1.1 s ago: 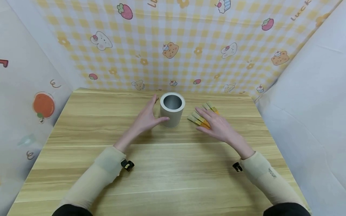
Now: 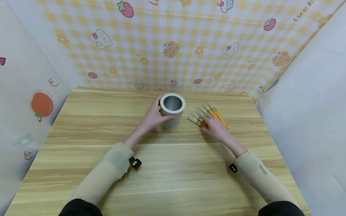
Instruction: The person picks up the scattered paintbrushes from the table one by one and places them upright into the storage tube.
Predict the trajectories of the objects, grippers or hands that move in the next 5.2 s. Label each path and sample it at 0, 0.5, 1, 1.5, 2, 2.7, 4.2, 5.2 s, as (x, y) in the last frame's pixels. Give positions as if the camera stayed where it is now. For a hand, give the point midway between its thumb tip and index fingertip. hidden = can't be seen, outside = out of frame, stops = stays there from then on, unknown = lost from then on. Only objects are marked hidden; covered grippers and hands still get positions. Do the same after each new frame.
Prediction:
white cylindrical storage tube: (172, 112) (169, 116) (169, 121) (170, 124) stops
orange-handled paintbrush: (200, 124) (199, 125) (203, 121) (203, 102) (183, 99) (169, 122) stops
left hand: (168, 105) (166, 111) (165, 115) (165, 118) stops
right hand: (198, 123) (199, 124) (201, 120) (201, 101) (181, 96) (172, 105) (202, 118) (203, 121)

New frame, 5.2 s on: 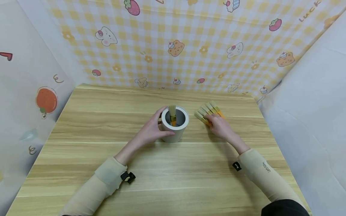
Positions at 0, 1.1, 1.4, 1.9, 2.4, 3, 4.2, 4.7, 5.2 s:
orange-handled paintbrush: (207, 122) (205, 91) (196, 92) (185, 105) (181, 112) (176, 120) stops
right hand: (206, 121) (203, 91) (195, 92) (185, 102) (181, 108) (186, 104) (207, 116) stops

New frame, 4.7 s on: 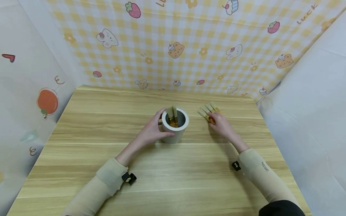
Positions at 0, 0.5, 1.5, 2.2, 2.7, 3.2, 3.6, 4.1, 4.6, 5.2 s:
orange-handled paintbrush: (210, 119) (211, 121) (210, 113) (202, 93) (188, 101) (184, 111) (178, 120) stops
right hand: (207, 118) (208, 118) (207, 108) (200, 88) (187, 98) (184, 108) (187, 105) (199, 105) (208, 112) (211, 115)

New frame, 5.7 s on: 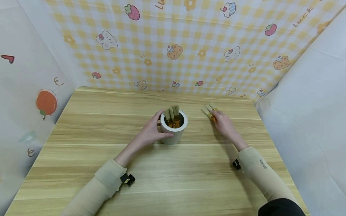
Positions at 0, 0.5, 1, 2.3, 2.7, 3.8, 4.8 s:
orange-handled paintbrush: (214, 119) (212, 121) (210, 116) (183, 105) (181, 112) (179, 120) (179, 120)
right hand: (211, 116) (212, 120) (208, 115) (182, 104) (181, 110) (200, 105) (215, 114)

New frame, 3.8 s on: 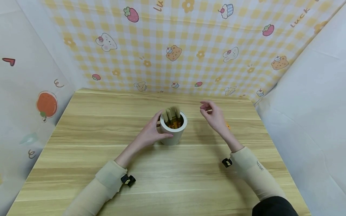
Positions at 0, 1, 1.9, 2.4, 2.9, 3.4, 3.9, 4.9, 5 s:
orange-handled paintbrush: (216, 116) (216, 116) (215, 117) (212, 112) (202, 99) (191, 99) (182, 110) (177, 120) (177, 120)
right hand: (199, 106) (214, 114) (215, 116) (210, 109) (202, 98) (189, 97) (182, 108) (191, 109) (194, 107)

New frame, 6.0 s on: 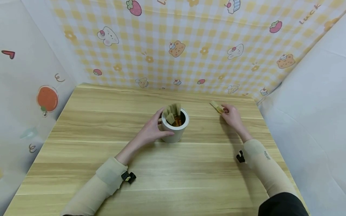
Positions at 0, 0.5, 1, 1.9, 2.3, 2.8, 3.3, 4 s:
orange-handled paintbrush: (222, 112) (222, 113) (223, 116) (216, 105) (207, 97) (195, 96) (185, 108) (182, 119)
right hand: (221, 109) (223, 112) (222, 114) (214, 103) (206, 95) (192, 97) (183, 107) (191, 106)

